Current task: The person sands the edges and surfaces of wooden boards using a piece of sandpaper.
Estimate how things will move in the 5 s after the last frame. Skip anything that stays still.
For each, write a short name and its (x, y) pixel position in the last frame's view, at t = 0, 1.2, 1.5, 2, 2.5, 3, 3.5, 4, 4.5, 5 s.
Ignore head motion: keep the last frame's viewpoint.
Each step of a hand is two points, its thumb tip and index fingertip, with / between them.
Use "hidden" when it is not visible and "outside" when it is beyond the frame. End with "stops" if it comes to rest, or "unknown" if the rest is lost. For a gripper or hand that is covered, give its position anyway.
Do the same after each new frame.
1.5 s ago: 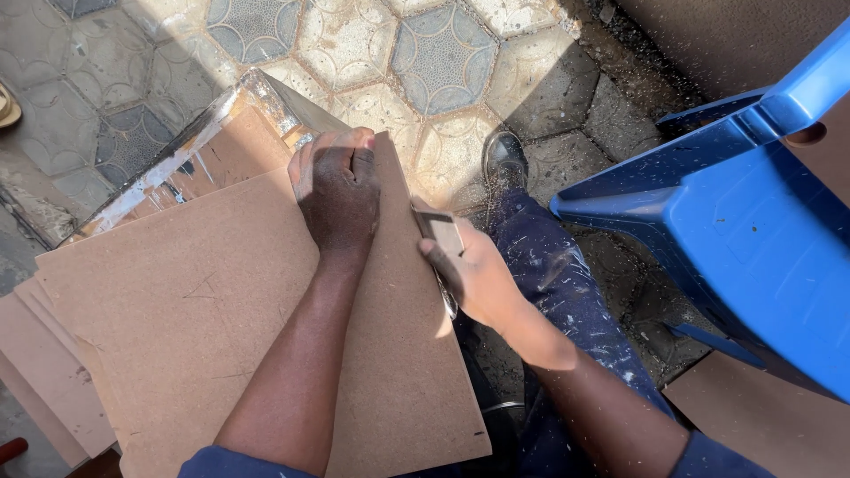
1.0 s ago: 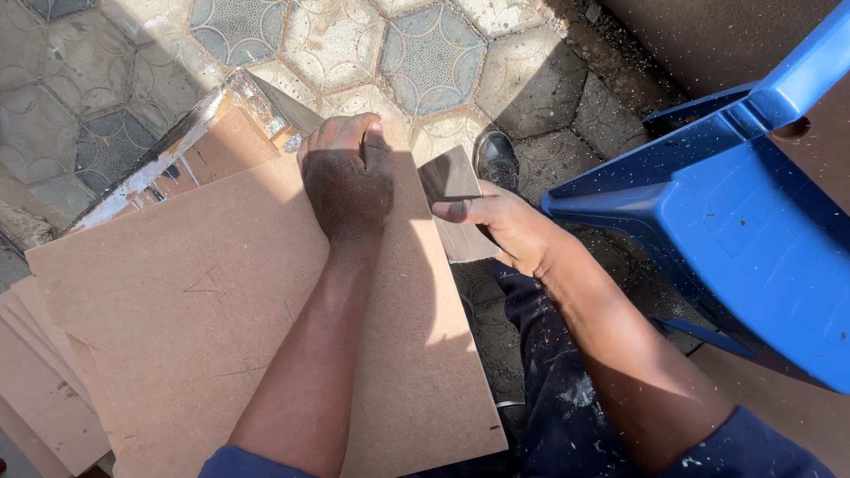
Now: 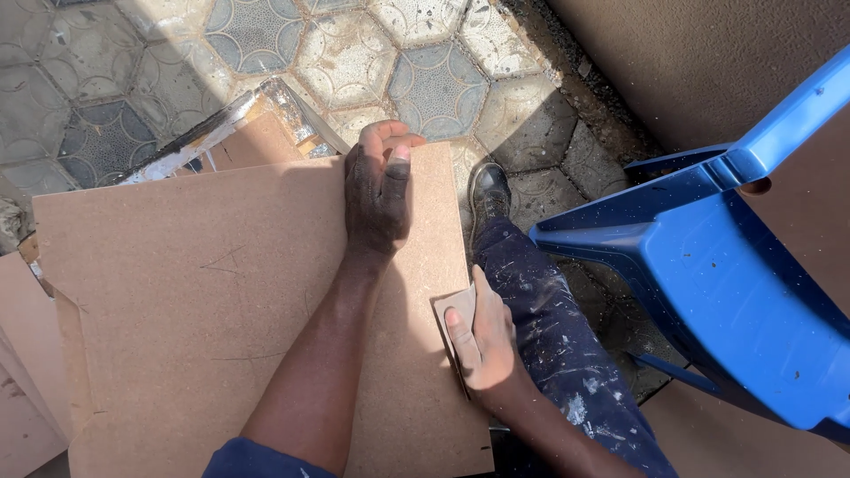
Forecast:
large brown fibreboard panel with recessed handle: (266, 335) (292, 347) (292, 340) (285, 347) (282, 345) stops
folded piece of sandpaper: (457, 325) (489, 264) (482, 247) (488, 248) (481, 255) (481, 281) (480, 269) (473, 234) (472, 225) (464, 181)
left hand: (400, 147)/(408, 130) (446, 151)/(433, 152) (425, 106)/(414, 149) (422, 115)/(413, 154) (420, 117)/(412, 161) (422, 115)/(411, 156) (415, 135)/(409, 155) (414, 139)/(407, 154) (409, 141)/(412, 163) (414, 116)/(406, 158)
right hand: (458, 312)/(480, 263) (486, 280)/(471, 219) (466, 253)/(460, 212) (477, 252)/(458, 210) (476, 252)/(462, 214) (470, 283)/(458, 247) (477, 277)/(462, 235) (466, 234)/(455, 192) (467, 226)/(454, 188) (456, 183)/(446, 145)

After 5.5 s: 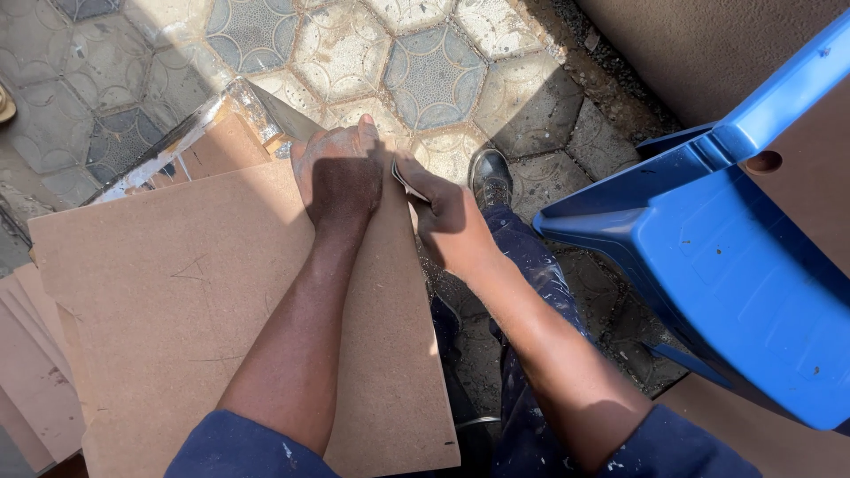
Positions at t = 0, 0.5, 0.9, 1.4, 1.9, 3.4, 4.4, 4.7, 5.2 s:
large brown fibreboard panel with recessed handle: (246, 335) (252, 335) (256, 311) (247, 313) (238, 313) (243, 303) (210, 297) (224, 306) (227, 309)
folded piece of sandpaper: (409, 186) (454, 287) (462, 300) (416, 213) (392, 180) (458, 305) (389, 163) (333, 82) (457, 318)
left hand: (362, 106)/(371, 153) (412, 180)/(358, 140) (424, 245)/(383, 199) (409, 229)/(370, 190) (406, 229)/(371, 194) (386, 220)/(374, 191) (333, 209)/(317, 166) (329, 200)/(301, 175) (405, 284)/(379, 245)
right hand: (397, 190)/(381, 148) (453, 304)/(442, 268) (464, 300)/(447, 266) (408, 227)/(390, 188) (388, 179)/(366, 167) (441, 325)/(432, 283) (357, 162)/(410, 129) (301, 74)/(360, 49) (431, 314)/(479, 276)

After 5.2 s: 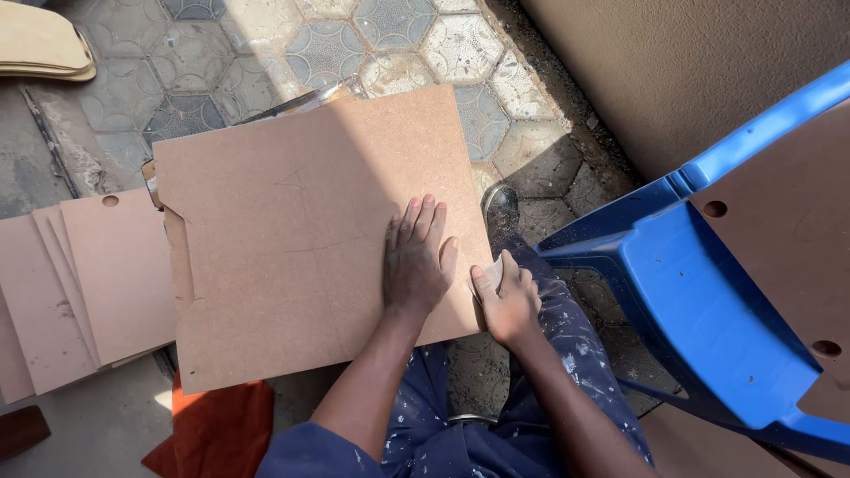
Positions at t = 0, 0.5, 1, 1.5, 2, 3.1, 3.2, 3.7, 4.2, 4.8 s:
large brown fibreboard panel with recessed handle: (316, 232) (319, 212) (332, 201) (329, 195) (328, 206) (329, 206) (330, 206) (323, 210) (317, 211) (330, 220)
folded piece of sandpaper: (489, 278) (494, 275) (488, 284) (478, 304) (474, 236) (513, 306) (513, 305) (501, 279) (459, 217) (535, 266)
left hand: (455, 241)/(443, 207) (448, 222)/(426, 183) (471, 222)/(430, 181) (471, 224)/(431, 182) (469, 218)/(428, 180) (468, 215)/(423, 181) (469, 216)/(423, 181) (461, 212)/(423, 180) (446, 207)/(420, 180) (488, 280)/(459, 226)
right hand: (474, 265)/(507, 253) (485, 226)/(445, 251) (479, 231)/(443, 259) (477, 260)/(475, 281) (482, 200)/(489, 207) (509, 308)/(499, 290) (510, 311)/(501, 291) (504, 298)/(496, 269) (451, 189)/(469, 172) (540, 246)/(554, 226)

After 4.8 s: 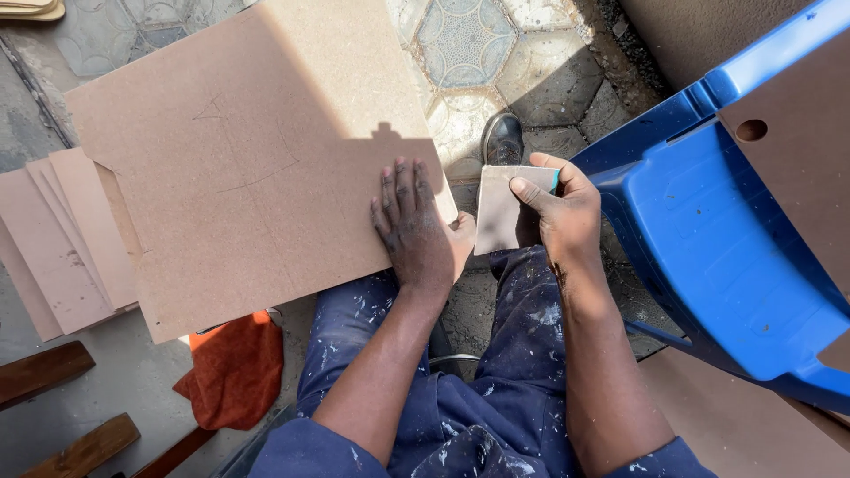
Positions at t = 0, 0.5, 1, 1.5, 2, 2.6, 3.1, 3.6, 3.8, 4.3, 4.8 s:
large brown fibreboard panel with recessed handle: (266, 162) (283, 153) (283, 154) (266, 152) (254, 154) (243, 155) (242, 152) (247, 142) (243, 137) (247, 145) (245, 149)
folded piece of sandpaper: (509, 207) (517, 197) (484, 221) (486, 244) (519, 244) (476, 269) (469, 270) (472, 276) (466, 265) (460, 276) (464, 276)
left hand: (457, 224)/(419, 163) (453, 196)/(423, 162) (417, 207)/(423, 215) (422, 211)/(422, 220) (417, 212)/(429, 212) (437, 216)/(444, 217) (433, 216)/(441, 219) stops
right hand: (513, 183)/(534, 158) (525, 185)/(521, 177) (473, 218)/(465, 199) (485, 241)/(460, 226) (537, 222)/(532, 214) (454, 232)/(476, 235) (451, 230)/(475, 234) (454, 236)/(481, 235) (449, 225)/(476, 228) (447, 234)/(474, 239) (447, 238)/(474, 239)

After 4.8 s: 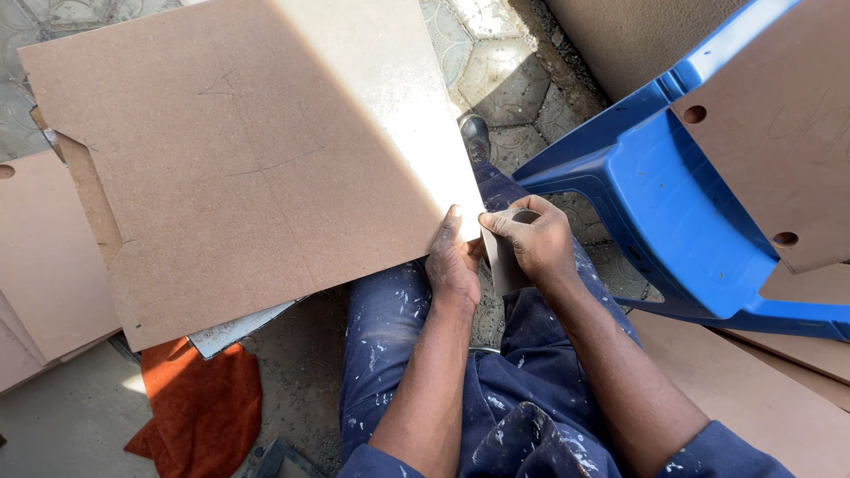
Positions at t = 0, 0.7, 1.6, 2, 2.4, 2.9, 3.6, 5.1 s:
folded piece of sandpaper: (502, 255) (497, 196) (488, 187) (489, 187) (488, 184) (503, 243) (514, 234) (488, 127)
right hand: (483, 220)/(506, 219) (474, 203)/(487, 186) (471, 205)/(478, 186) (475, 209)/(483, 187) (470, 190)/(483, 171) (471, 225)/(484, 208) (479, 218)/(491, 200) (489, 129)/(482, 119)

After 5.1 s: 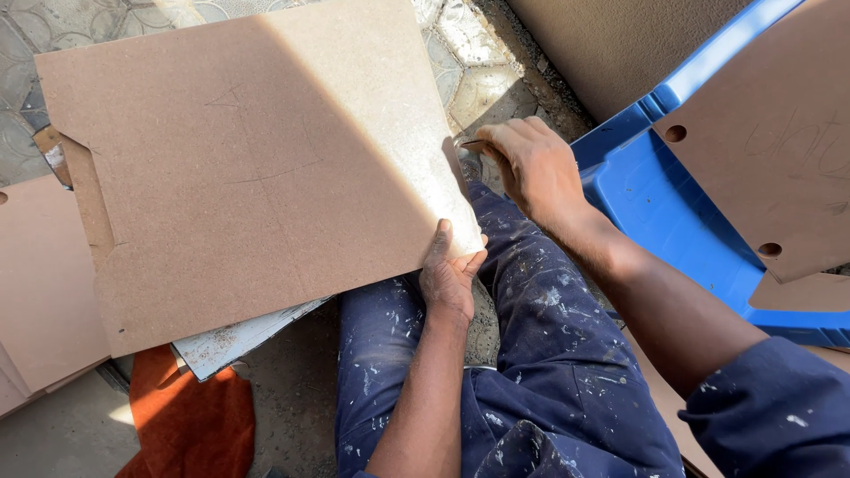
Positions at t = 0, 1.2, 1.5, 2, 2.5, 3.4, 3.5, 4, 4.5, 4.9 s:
large brown fibreboard panel with recessed handle: (260, 157) (273, 173) (272, 206) (261, 221) (271, 195) (295, 214) (301, 210) (305, 187) (305, 182) (298, 177)
folded piece of sandpaper: (481, 149) (515, 224) (513, 167) (482, 172) (478, 106) (458, 182) (484, 178) (503, 226) (497, 259) (477, 234)
left hand: (445, 221)/(452, 221) (379, 239)/(407, 234) (405, 222)/(445, 217) (429, 258)/(417, 209) (432, 191)/(423, 144) (441, 199)/(394, 165) (454, 208)/(408, 173) (452, 174)/(411, 134) (460, 183)/(406, 134) (453, 185)/(406, 134)
right hand: (482, 151)/(475, 142) (469, 254)/(463, 228) (480, 204)/(463, 182) (463, 224)/(436, 180) (459, 152)/(428, 114) (467, 171)/(453, 148) (496, 157)/(488, 137) (499, 232)/(480, 211) (497, 265)/(488, 254) (474, 236)/(464, 227)

